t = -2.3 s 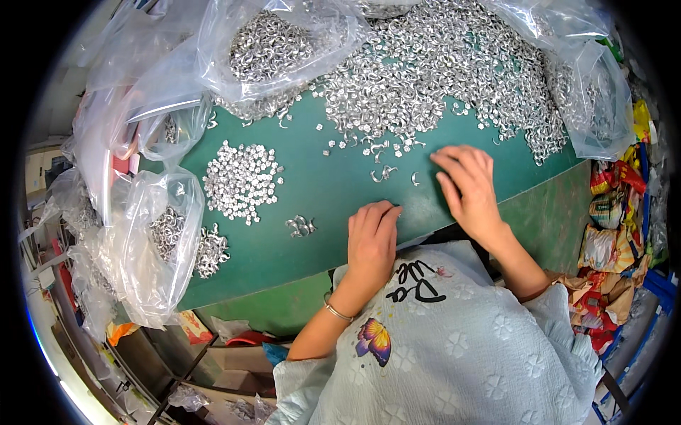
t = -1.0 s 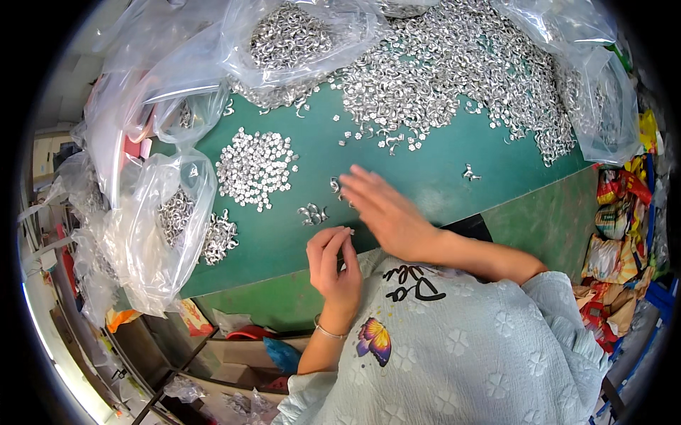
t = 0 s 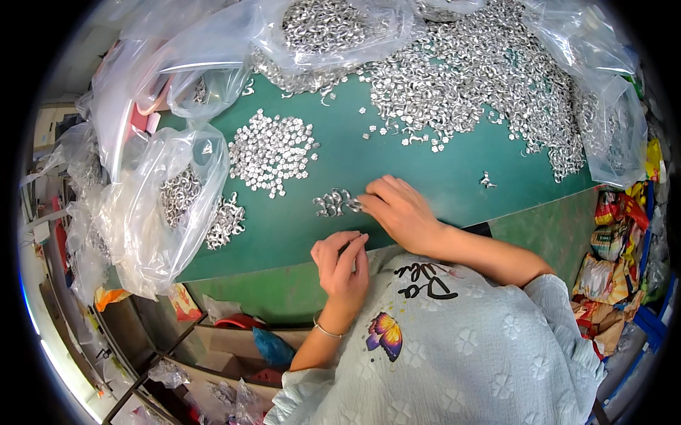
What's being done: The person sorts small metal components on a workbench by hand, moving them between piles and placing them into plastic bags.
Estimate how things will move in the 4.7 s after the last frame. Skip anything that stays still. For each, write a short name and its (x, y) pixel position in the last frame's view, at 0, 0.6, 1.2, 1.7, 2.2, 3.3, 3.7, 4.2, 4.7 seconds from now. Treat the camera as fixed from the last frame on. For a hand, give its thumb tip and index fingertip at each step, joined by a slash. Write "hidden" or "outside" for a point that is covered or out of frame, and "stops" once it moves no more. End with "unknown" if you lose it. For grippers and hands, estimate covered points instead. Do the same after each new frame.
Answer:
left hand: (358, 242)/(364, 235) (395, 215)/(401, 201) (378, 233)/(384, 226) (360, 242)/(364, 236) (370, 236)/(377, 229) (367, 241)/(372, 235) (371, 239)/(375, 235) (388, 218)/(393, 209) (390, 210)/(396, 196)
right hand: (375, 215)/(364, 202) (410, 178)/(403, 146) (369, 207)/(354, 179) (357, 219)/(330, 196) (417, 189)/(415, 163) (371, 203)/(368, 195) (354, 202)/(353, 190) (436, 125)/(436, 111) (422, 173)/(412, 149)

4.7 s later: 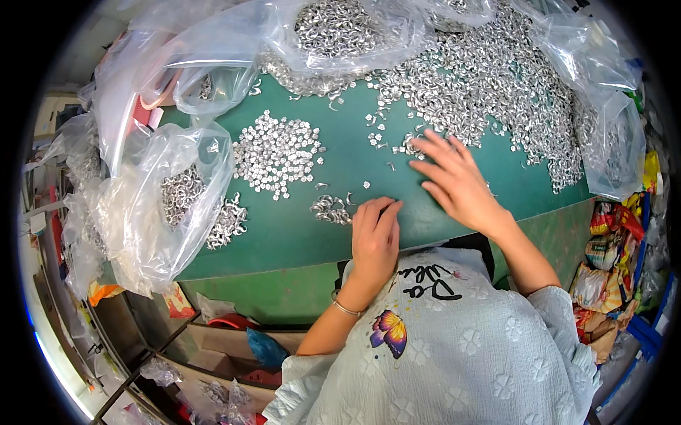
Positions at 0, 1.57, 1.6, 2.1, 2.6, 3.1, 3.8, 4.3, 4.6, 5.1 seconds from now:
curved silver metal piece: hidden (429, 161) (429, 161) (435, 187) hidden hidden hidden hidden hidden hidden
left hand: (393, 215)/(399, 202) (403, 226)/(420, 202) (403, 226)/(420, 202) (421, 218)/(431, 197) (426, 222)/(435, 206) (406, 223)/(417, 211) (408, 146)/(408, 130) (407, 139)/(403, 133) (404, 185)/(401, 179) (372, 205)/(373, 183)
right hand: (426, 180)/(417, 156) (444, 174)/(437, 159) (445, 174)/(438, 160) (435, 165)/(427, 152) (441, 158)/(438, 145) (435, 166)/(435, 159) (431, 135)/(430, 133) (436, 171)/(435, 165) (434, 168)/(434, 166) (427, 196)/(423, 181)

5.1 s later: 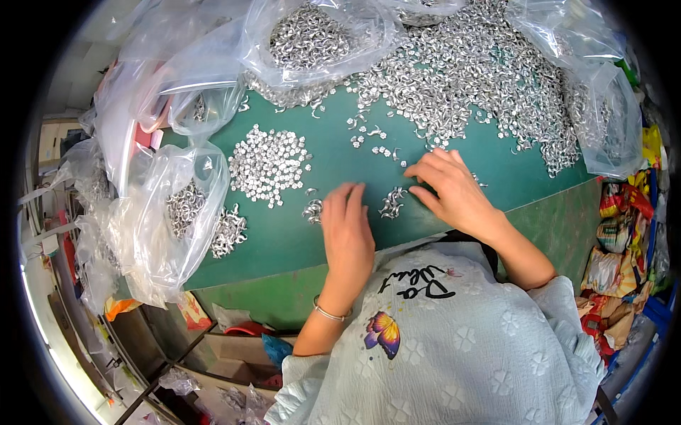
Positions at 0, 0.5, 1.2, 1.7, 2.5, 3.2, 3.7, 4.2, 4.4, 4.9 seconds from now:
curved silver metal piece: hidden hidden hidden hidden hidden (403, 170) (339, 195) (342, 199) (342, 199) hidden
left hand: (362, 205)/(361, 185) (353, 197)/(348, 186) (356, 195)/(353, 176) (352, 185)/(346, 164) (282, 171)/(282, 156) (391, 193)/(390, 181) (394, 223)/(400, 208) (392, 215)/(397, 199) (396, 214)/(401, 197) (387, 183)/(390, 168)
right hand: (416, 192)/(411, 178) (396, 228)/(384, 212) (487, 177)/(490, 171) (416, 178)/(414, 163) (396, 182)/(392, 173) (407, 170)/(408, 162) (345, 197)/(348, 187) (376, 130)/(371, 121) (369, 135)/(367, 125) (390, 122)/(384, 117)

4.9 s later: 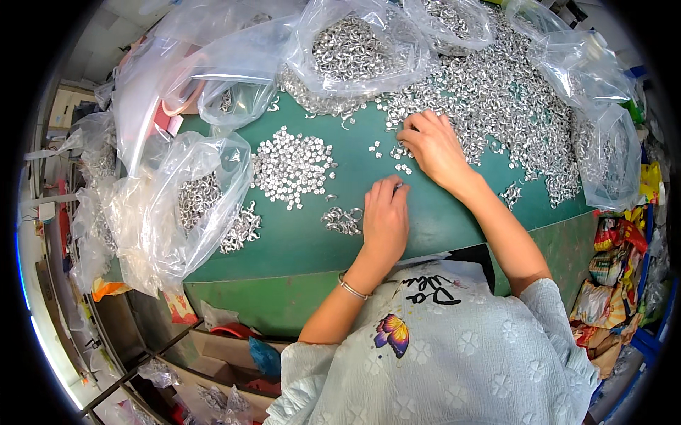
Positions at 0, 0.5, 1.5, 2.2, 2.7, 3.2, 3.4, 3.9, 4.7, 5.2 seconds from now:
left hand: (401, 200)/(406, 186) (388, 156)/(390, 145) (437, 183)/(434, 168) (449, 194)/(452, 171) (402, 183)/(393, 152) (412, 181)/(410, 161) (419, 192)/(421, 178) (412, 166)/(414, 143) (429, 163)/(432, 157) (443, 170)/(446, 165)
right hand: (410, 143)/(405, 137) (420, 140)/(414, 133) (463, 202)/(466, 195) (473, 165)/(477, 153) (431, 175)/(430, 158) (478, 187)/(482, 180) (474, 189)/(478, 182) (465, 185)/(461, 167) (468, 185)/(470, 179) (477, 168)/(478, 156)

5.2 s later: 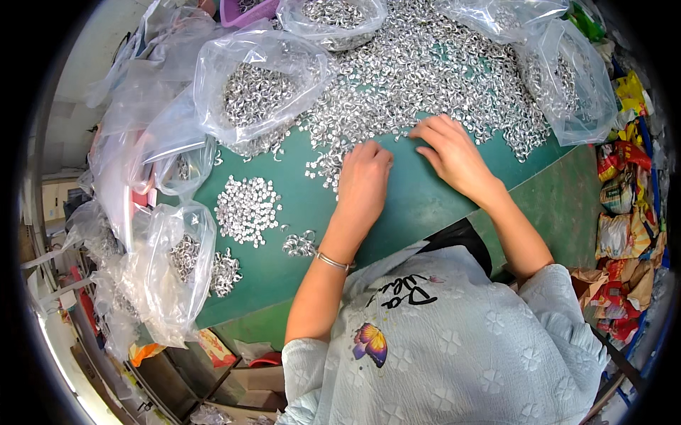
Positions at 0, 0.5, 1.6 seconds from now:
left hand: (386, 164)/(387, 159) (333, 220)/(332, 212) (340, 220)/(332, 205)
right hand: (421, 150)/(417, 138) (394, 152)/(398, 145) (366, 197)/(354, 184)

